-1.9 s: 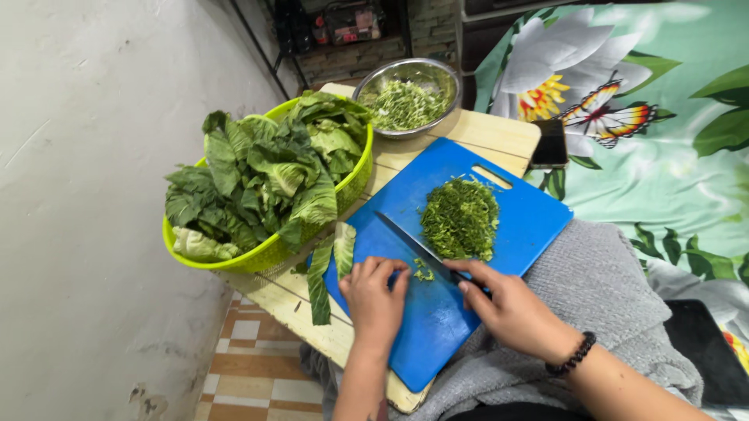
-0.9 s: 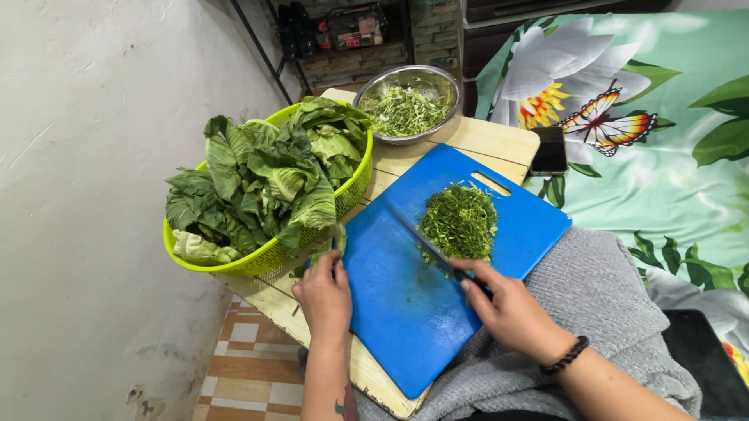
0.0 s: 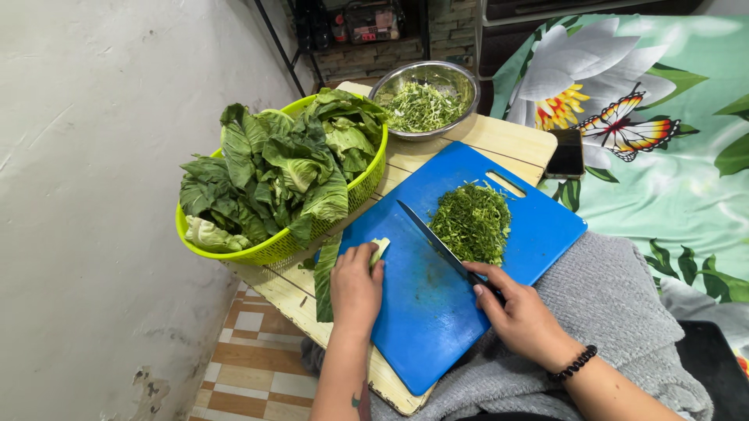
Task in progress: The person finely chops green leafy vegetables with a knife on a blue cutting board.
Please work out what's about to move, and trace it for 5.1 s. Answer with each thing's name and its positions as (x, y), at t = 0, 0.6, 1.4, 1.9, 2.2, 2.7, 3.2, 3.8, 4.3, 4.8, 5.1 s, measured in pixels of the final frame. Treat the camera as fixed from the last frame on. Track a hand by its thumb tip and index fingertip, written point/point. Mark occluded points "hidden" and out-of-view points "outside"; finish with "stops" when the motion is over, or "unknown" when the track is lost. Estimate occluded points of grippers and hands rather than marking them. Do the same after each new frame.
black-handled kitchen knife: (442, 249) (444, 250) (440, 257) (435, 258) (433, 266) (442, 281) (430, 270) (442, 280) (428, 267) (427, 261) (434, 272)
pale green folded cabbage leaf piece: (374, 254) (398, 273) (409, 279) (411, 277) (410, 273) (414, 267) (415, 267) (415, 269) (409, 265) (407, 266) (407, 271)
left hand: (382, 261)/(375, 248) (404, 280)/(399, 269) (409, 274)/(403, 256) (414, 284)/(415, 277) (415, 279)/(418, 270) (416, 275)/(414, 266) stops
right hand: (475, 291)/(466, 266) (477, 291)/(466, 265) (476, 309)/(460, 272) (474, 304)/(457, 271) (478, 316)/(458, 279) (500, 340)/(465, 295) (480, 320)/(451, 284) (501, 342)/(467, 297) (476, 318)/(450, 283) (471, 307)/(449, 276) (483, 327)/(456, 290)

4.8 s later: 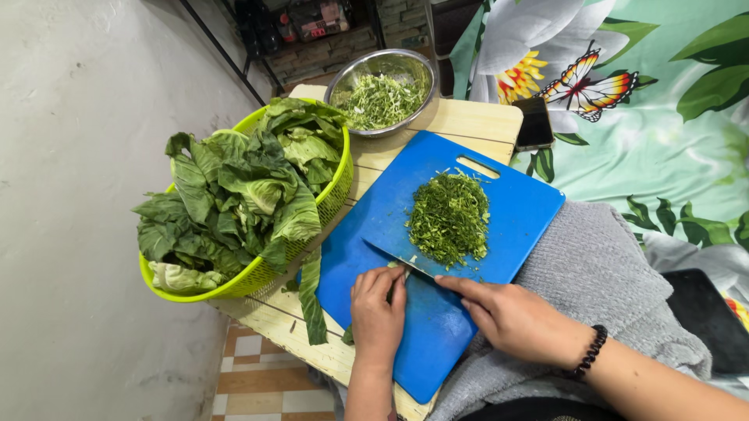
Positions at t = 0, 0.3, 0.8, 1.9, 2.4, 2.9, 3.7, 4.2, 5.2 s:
right hand: (464, 307)/(438, 278) (479, 326)/(446, 292) (466, 319)/(435, 286) (459, 317)/(429, 283) (464, 299)/(438, 272) (460, 320)/(429, 285) (464, 322)/(432, 290) (455, 302)/(426, 273) (449, 305)/(425, 277)

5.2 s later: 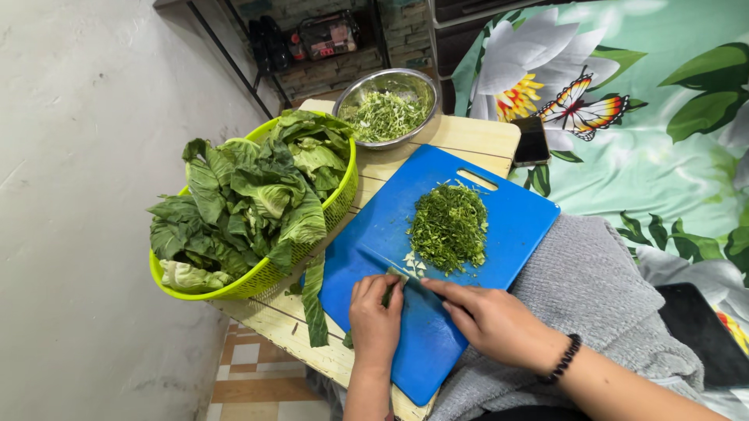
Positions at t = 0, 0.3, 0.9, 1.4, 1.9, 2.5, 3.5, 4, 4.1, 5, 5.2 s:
black-handled kitchen knife: (406, 274) (404, 278) (410, 258) (403, 278) (401, 261) (403, 277) stops
right hand: (447, 309)/(424, 282) (453, 322)/(429, 293) (447, 287)/(428, 261) (453, 322)/(425, 291) (434, 284)/(415, 261) (443, 313)/(420, 286) (444, 311)/(418, 283) (450, 309)/(424, 282) stops

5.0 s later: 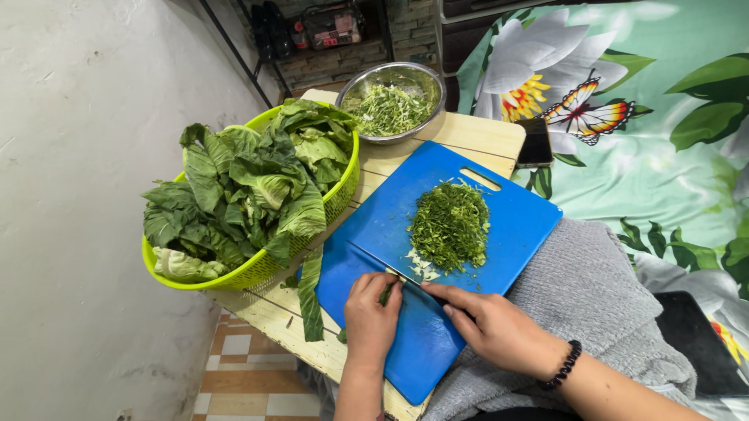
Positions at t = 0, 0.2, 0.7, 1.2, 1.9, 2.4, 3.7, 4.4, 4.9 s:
black-handled kitchen knife: (401, 276) (398, 276) (407, 254) (404, 273) (398, 261) (397, 271) (396, 269) (401, 266) (416, 255)
right hand: (446, 312)/(423, 285) (444, 315)/(421, 286) (443, 281)/(425, 257) (450, 311)/(425, 283) (441, 294)/(419, 268) (441, 312)/(415, 280) (440, 306)/(415, 277) (444, 304)/(424, 275) (456, 289)/(435, 262)

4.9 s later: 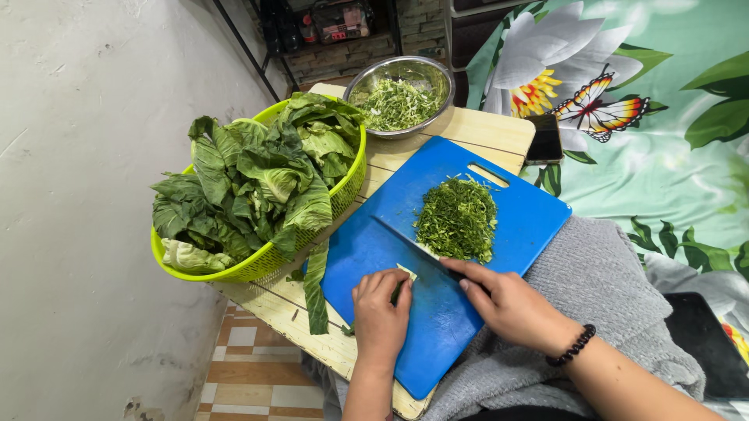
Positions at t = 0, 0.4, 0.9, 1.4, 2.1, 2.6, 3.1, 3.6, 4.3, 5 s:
black-handled kitchen knife: (423, 251) (408, 271) (389, 263) (407, 268) (400, 256) (400, 267) stops
right hand: (463, 287)/(442, 259) (456, 309)/(428, 277) (431, 300)/(409, 272) (452, 301)/(426, 274) (432, 283)/(414, 259) (438, 298)/(416, 271) (444, 294)/(424, 269) (443, 310)/(419, 280) (445, 305)/(423, 278) (440, 296)/(416, 267)

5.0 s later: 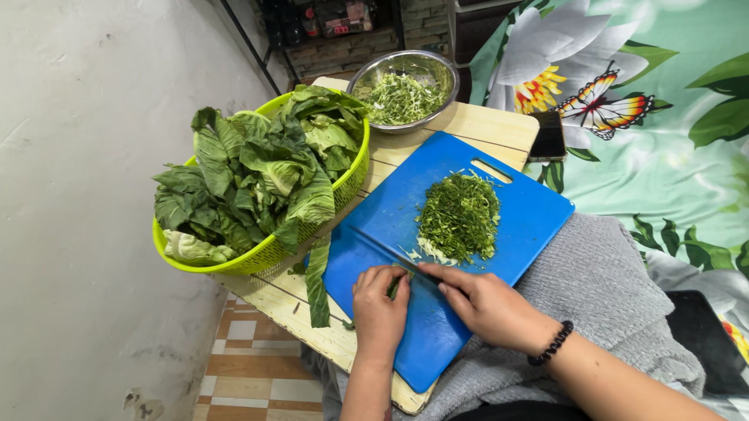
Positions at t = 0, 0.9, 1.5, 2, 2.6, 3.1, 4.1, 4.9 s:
black-handled kitchen knife: (401, 258) (414, 240) (407, 262) (395, 242) (406, 260) stops
right hand: (441, 290)/(417, 261) (449, 275)/(431, 246) (448, 299)/(426, 270) (433, 274)/(416, 252) (444, 295)/(423, 265) (451, 298)/(428, 269) (449, 292)/(426, 265) (444, 288)/(422, 261)

